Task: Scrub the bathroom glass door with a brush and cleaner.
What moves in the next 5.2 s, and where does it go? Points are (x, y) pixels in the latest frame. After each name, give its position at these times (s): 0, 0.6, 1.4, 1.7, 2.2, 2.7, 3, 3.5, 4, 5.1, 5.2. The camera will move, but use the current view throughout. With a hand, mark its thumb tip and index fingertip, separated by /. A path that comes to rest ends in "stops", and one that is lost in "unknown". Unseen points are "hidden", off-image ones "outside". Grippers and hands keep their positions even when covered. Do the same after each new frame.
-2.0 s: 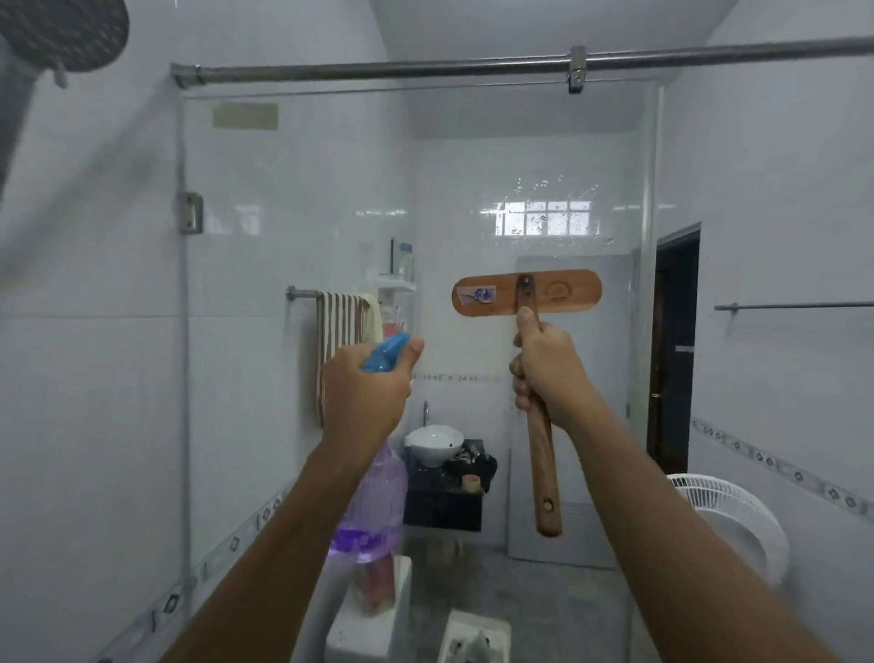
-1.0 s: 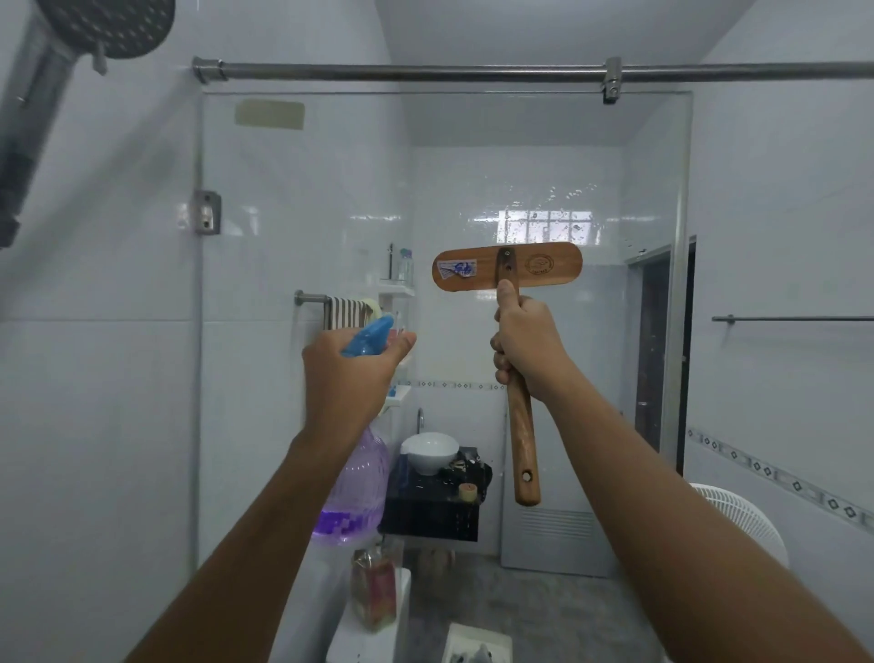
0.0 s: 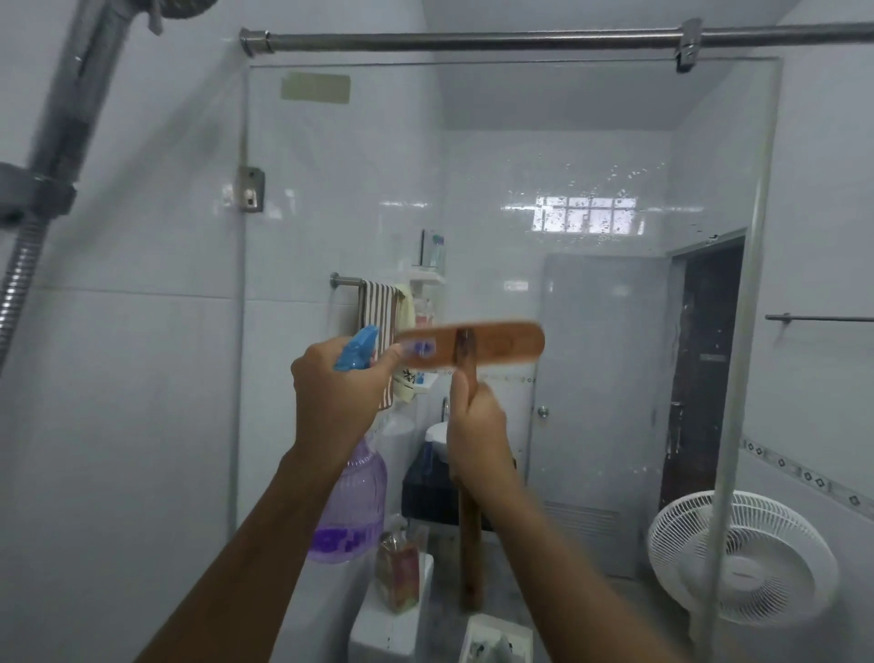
wooden T-shaped scrub brush: (466, 354) (422, 266) (352, 221) (316, 409) (299, 321) (400, 223) (425, 365) (456, 243) (445, 240) (418, 397) (408, 324)
purple spray bottle with blue nozzle: (354, 478) (255, 462) (219, 449) (195, 489) (173, 497) (228, 487) (274, 493) (302, 480) (306, 471) (279, 514) (277, 508)
left hand: (398, 341)/(374, 357) (306, 315)/(288, 338) (270, 295)/(246, 327) (247, 334)/(221, 368) (226, 345)/(204, 371) (284, 342)/(263, 369) (336, 359)/(311, 385) (374, 354)/(358, 367) (366, 342)/(347, 359) (333, 381)/(315, 396) (323, 372)/(305, 390)
right hand: (458, 371)/(445, 398) (417, 277)/(405, 312) (351, 230)/(343, 263) (303, 429)/(294, 454) (285, 338)/(281, 365) (392, 234)/(384, 272) (417, 378)/(409, 413) (454, 254)/(448, 294) (442, 250)/(437, 289) (406, 414)/(397, 451) (397, 339)/(392, 376)

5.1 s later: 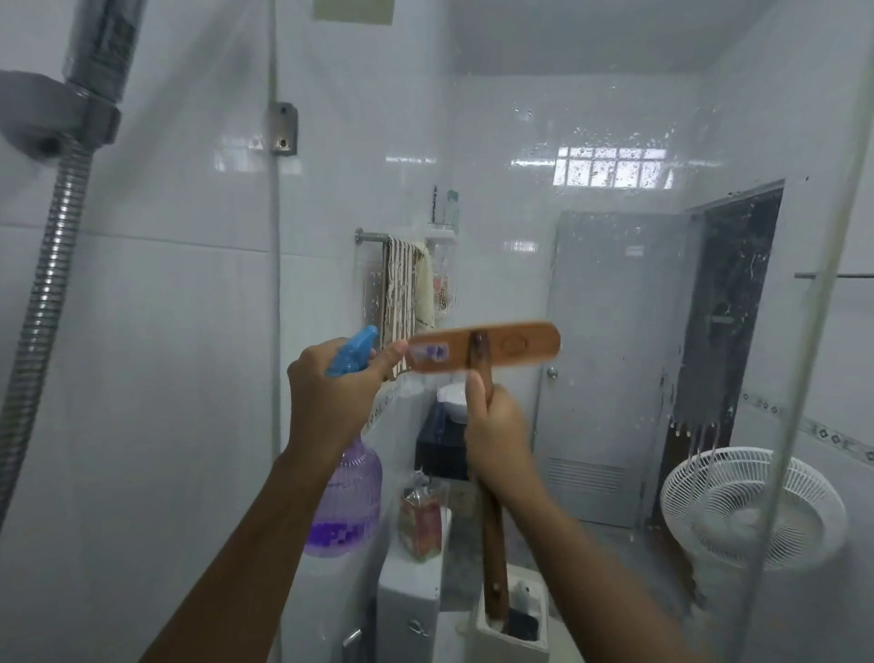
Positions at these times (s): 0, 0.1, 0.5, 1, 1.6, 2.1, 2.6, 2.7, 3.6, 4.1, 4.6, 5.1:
wooden T-shaped scrub brush: (479, 355) (471, 277) (422, 166) (388, 152) (346, 289) (342, 394) (385, 461) (404, 431) (449, 307) (448, 357) (566, 341) (627, 480)
purple spray bottle with blue nozzle: (348, 474) (345, 468) (286, 409) (272, 416) (243, 505) (227, 523) (253, 554) (263, 563) (300, 577) (322, 567) (422, 587) (534, 641)
left hand: (395, 338)/(374, 355) (385, 328)/(362, 349) (318, 261)/(302, 291) (301, 258)/(288, 289) (279, 353)/(261, 385) (263, 363)/(244, 397) (292, 400)/(279, 430) (309, 410)/(296, 439) (360, 437)/(343, 456) (378, 440)/(356, 448) (461, 444)/(440, 453) (561, 485)/(536, 499)
right hand: (468, 373)/(458, 411) (459, 293)/(454, 333) (415, 179)/(411, 222) (383, 164)/(381, 207) (336, 307)/(332, 340) (330, 414)/(321, 440) (367, 487)/(359, 505) (388, 453)/(377, 476) (443, 321)/(441, 360) (443, 374)/(429, 405) (566, 353)/(545, 396) (629, 504)/(602, 530)

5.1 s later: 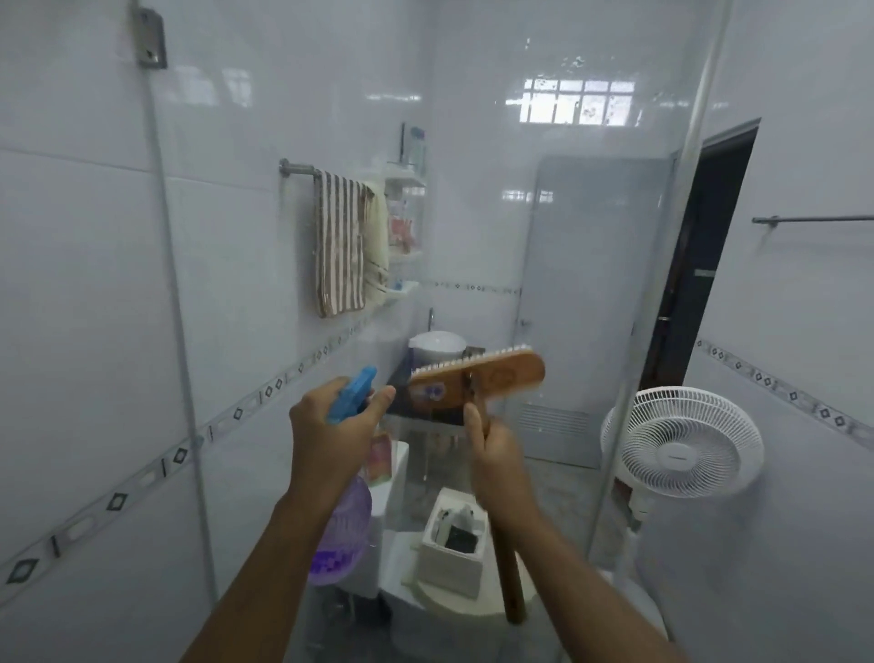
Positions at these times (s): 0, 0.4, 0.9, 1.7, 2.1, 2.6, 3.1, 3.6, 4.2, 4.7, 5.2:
wooden T-shaped scrub brush: (474, 388) (588, 220) (582, 241) (557, 252) (510, 448) (543, 369) (619, 267) (611, 272) (509, 335) (418, 436) (397, 228)
purple spray bottle with blue nozzle: (345, 507) (422, 518) (429, 517) (439, 519) (448, 517) (452, 528) (468, 536) (483, 533) (407, 546) (301, 549) (249, 525)
left hand: (391, 385)/(374, 398) (484, 398)/(455, 412) (456, 381)/(449, 407) (464, 378)/(457, 410) (459, 385)/(459, 409) (468, 396)/(468, 416) (514, 415)/(488, 438) (535, 410)/(512, 432) (433, 421)/(422, 445) (337, 424)/(324, 447) (326, 408)/(293, 437)
right hand: (466, 407)/(452, 432) (584, 229)/(580, 278) (576, 254)/(566, 302) (553, 264)/(541, 308) (505, 470)/(487, 491) (533, 393)/(511, 413) (607, 281)/(591, 327) (603, 288)/(591, 334) (499, 354)/(483, 386) (401, 459)/(394, 484) (389, 240)/(389, 286)

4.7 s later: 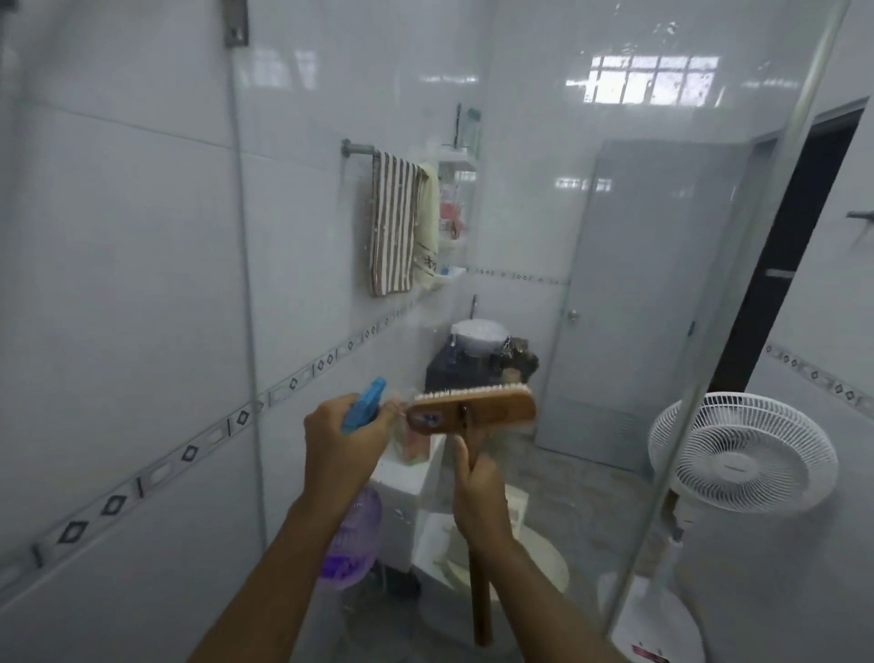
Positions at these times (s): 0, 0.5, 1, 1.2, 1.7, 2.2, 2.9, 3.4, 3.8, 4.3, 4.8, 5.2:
wooden T-shaped scrub brush: (468, 418) (464, 206) (458, 210) (457, 213) (409, 421) (382, 364) (331, 178) (319, 262) (324, 337) outside (579, 27) (534, 108)
purple spray bottle with blue nozzle: (355, 514) (310, 486) (311, 482) (311, 482) (288, 465) (268, 468) (200, 459) (196, 462) (202, 451) (342, 331) (412, 328) (398, 320)
left hand: (393, 399)/(379, 420) (384, 383)/(353, 407) (390, 378)/(361, 401) (389, 376)/(363, 399) (335, 359)/(321, 383) (304, 361)/(297, 377) (259, 352)/(249, 371) (251, 355)/(232, 378) (251, 343)/(236, 361) (385, 204)/(379, 239) (489, 201)/(459, 242) (479, 187)/(444, 229)
right hand: (452, 439)/(442, 463) (456, 219)/(452, 265) (450, 225)/(446, 273) (447, 227)/(442, 276) (392, 442)/(385, 464) (367, 385)/(365, 401) (325, 193)/(325, 234) (305, 281)/(303, 314) (307, 351)/(305, 376) (528, 9)/(521, 68) (574, 32)/(561, 88) (522, 115)/(514, 159)

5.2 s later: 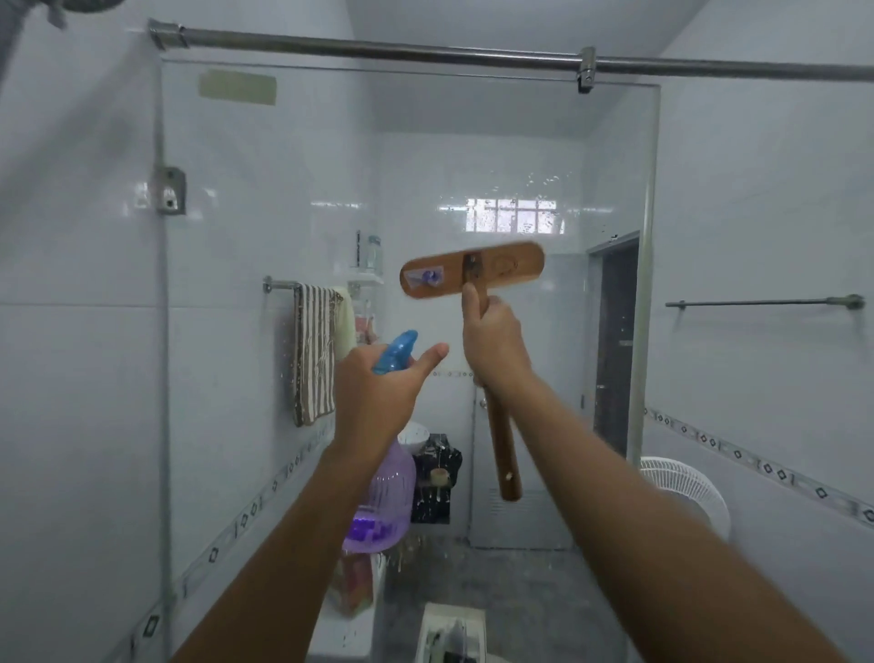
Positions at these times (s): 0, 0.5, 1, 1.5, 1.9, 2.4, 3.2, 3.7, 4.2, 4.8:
wooden T-shaped scrub brush: (474, 275) (461, 286) (505, 429) (582, 244) (559, 426) (580, 340) outside outside outside outside
purple spray bottle with blue nozzle: (384, 477) (368, 493) (389, 501) (466, 486) (480, 497) (476, 541) outside hidden hidden hidden
left hand: (446, 343)/(415, 379) (414, 352)/(398, 378) (435, 362)/(419, 391) (529, 365)/(498, 391) (503, 376)/(492, 398) (488, 415)/(478, 437) outside unknown
right hand: (467, 281)/(461, 310) (455, 293)/(448, 328) (496, 444)/(490, 473) (579, 250)/(571, 271) (551, 441)/(543, 465) (568, 349)/(557, 376) outside outside outside outside

